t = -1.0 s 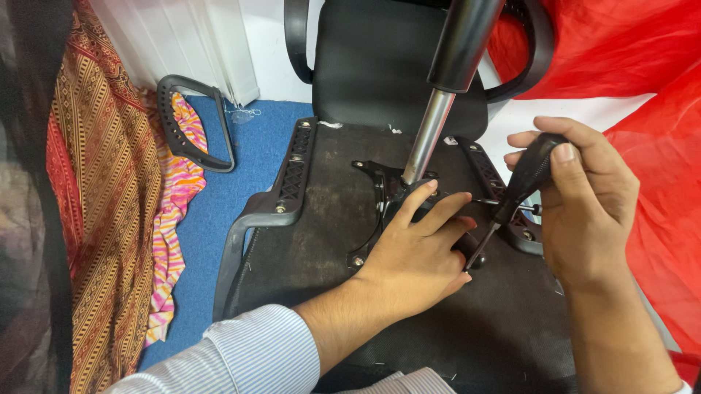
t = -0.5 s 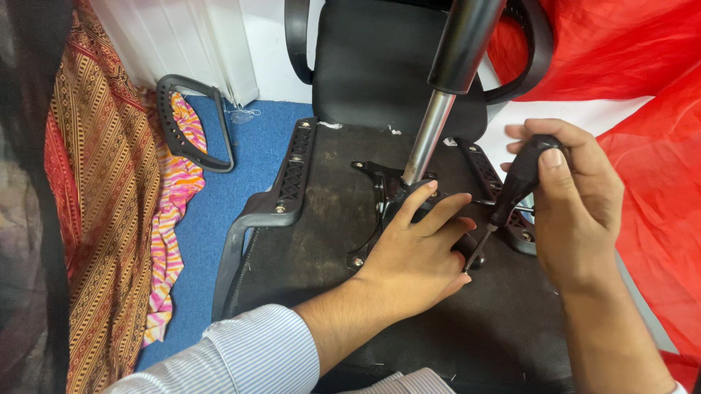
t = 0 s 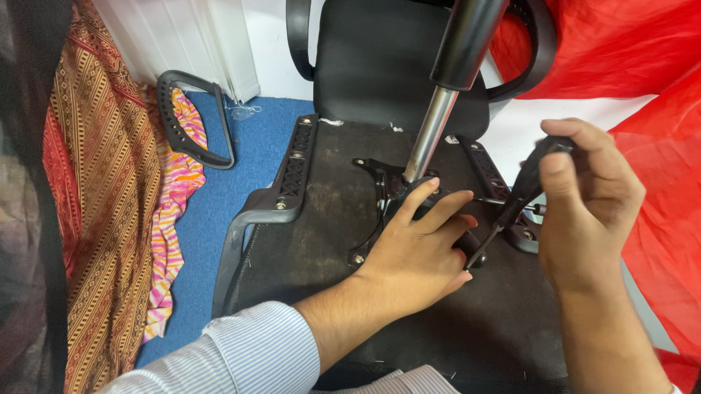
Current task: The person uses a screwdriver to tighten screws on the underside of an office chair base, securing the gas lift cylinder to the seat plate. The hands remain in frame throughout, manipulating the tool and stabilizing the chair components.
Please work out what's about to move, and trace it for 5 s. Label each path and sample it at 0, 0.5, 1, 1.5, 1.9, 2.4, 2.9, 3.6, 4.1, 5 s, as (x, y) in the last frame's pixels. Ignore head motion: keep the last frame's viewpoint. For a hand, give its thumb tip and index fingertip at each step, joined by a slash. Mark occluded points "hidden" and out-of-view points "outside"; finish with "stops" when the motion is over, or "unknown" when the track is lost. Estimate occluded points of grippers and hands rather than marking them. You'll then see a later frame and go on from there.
right hand: (552, 148)/(548, 123) (531, 151)/(545, 128) (539, 145)/(546, 126) (559, 145)/(555, 117) (549, 145)/(552, 120) (574, 149)/(558, 116) (583, 152)/(559, 125) (575, 147)/(559, 123) (587, 145)/(562, 129) (566, 137)/(561, 124)

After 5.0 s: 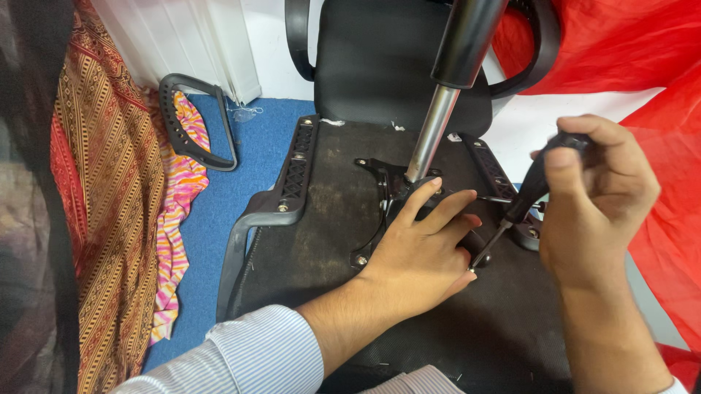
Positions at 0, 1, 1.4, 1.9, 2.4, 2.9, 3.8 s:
right hand: (568, 134)/(563, 120) (581, 146)/(569, 125) (588, 149)/(570, 125) (592, 139)/(570, 126) (585, 135)/(565, 117) (569, 141)/(568, 121) (587, 142)/(575, 116)

